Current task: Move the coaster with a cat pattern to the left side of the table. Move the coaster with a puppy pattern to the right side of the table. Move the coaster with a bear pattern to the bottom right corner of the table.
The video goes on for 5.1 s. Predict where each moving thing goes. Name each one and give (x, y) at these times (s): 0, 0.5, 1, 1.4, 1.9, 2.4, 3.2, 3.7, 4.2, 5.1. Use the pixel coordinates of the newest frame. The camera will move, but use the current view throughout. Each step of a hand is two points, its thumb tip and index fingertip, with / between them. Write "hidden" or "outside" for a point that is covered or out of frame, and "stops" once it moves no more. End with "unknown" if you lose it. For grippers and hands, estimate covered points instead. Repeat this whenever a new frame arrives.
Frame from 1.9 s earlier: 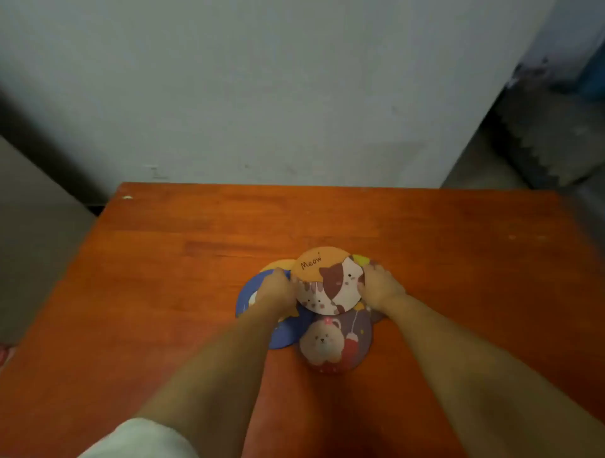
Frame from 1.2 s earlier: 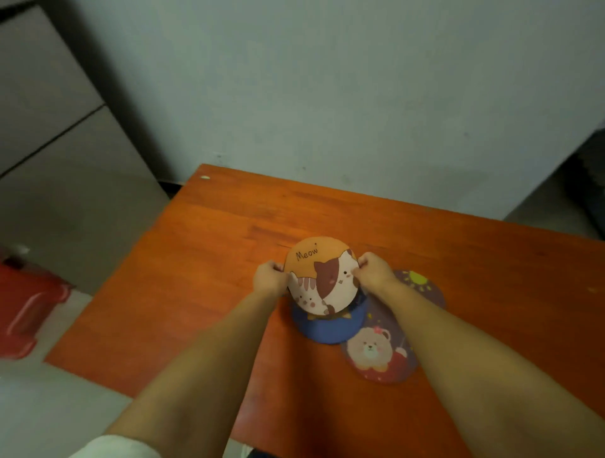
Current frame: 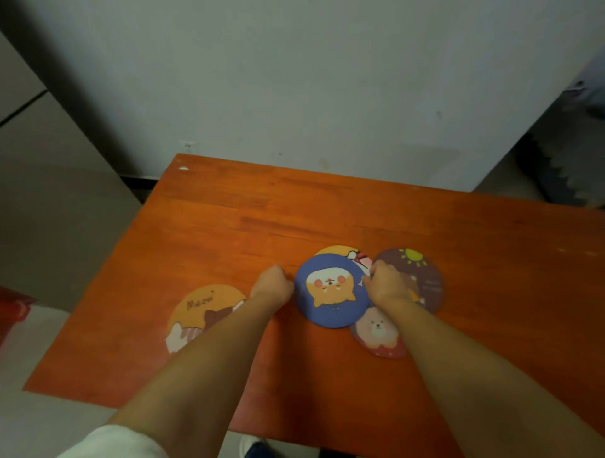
blue puppy pattern coaster: (332, 290) (343, 295) (483, 348) (552, 391) (541, 386) stops
purple coaster with pink bear and balloon: (382, 327) (382, 327) (382, 327) (382, 327) (382, 327) (392, 316) outside outside outside outside
left hand: (287, 282)/(284, 285) (292, 294)/(297, 296) (427, 315)/(428, 322) (487, 360)/(500, 370) (439, 330)/(432, 328) (344, 301)/(349, 311) outside outside outside outside
right hand: (364, 275)/(373, 271) (364, 280)/(376, 290) (507, 334)/(514, 341) (576, 383)/(593, 393) (523, 341)/(522, 329) (420, 309)/(438, 319) outside outside outside outside

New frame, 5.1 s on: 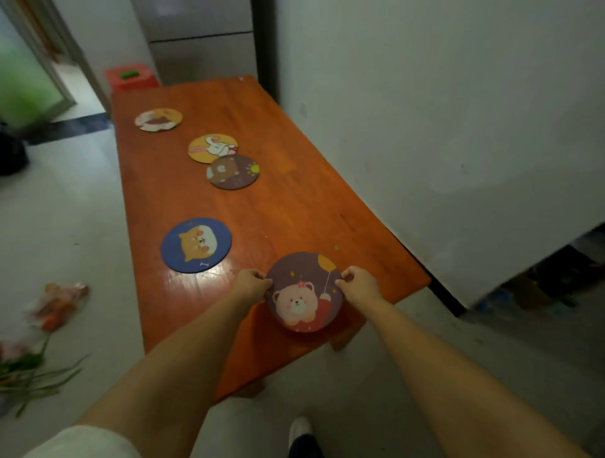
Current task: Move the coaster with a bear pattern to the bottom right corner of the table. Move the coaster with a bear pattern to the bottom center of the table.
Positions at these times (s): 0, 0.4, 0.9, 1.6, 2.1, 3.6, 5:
purple coaster with pink bear and balloon: (304, 292) (293, 297) stops
purple coaster with brown bear and sun: (233, 172) (233, 172) (233, 172) (233, 172) (233, 172) (236, 170) (319, 203)
left hand: (268, 283)/(265, 288) (257, 294)/(252, 295) (288, 256)/(283, 253) (411, 176)/(407, 178) (358, 161)/(358, 162) (235, 185)/(240, 180) (278, 196)/(278, 201)
right hand: (336, 281)/(341, 284) (320, 282)/(327, 282) (358, 242)/(362, 240) (453, 170)/(453, 171) (394, 141)/(392, 145) (227, 160)/(224, 163) (268, 160)/(261, 162)

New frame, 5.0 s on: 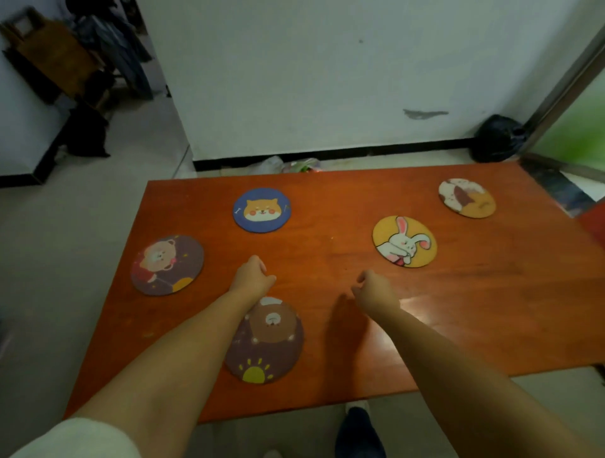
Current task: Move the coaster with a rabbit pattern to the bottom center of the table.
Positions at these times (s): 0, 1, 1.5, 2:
yellow rabbit pattern coaster: (405, 241) (405, 246) (487, 271) (521, 303)
left hand: (274, 274)/(265, 271) (372, 243)/(379, 240) (452, 268)/(459, 263) (488, 295)/(487, 300)
right hand: (354, 286)/(360, 282) (427, 244)/(441, 239) (508, 262)/(523, 260) (546, 290)/(548, 292)

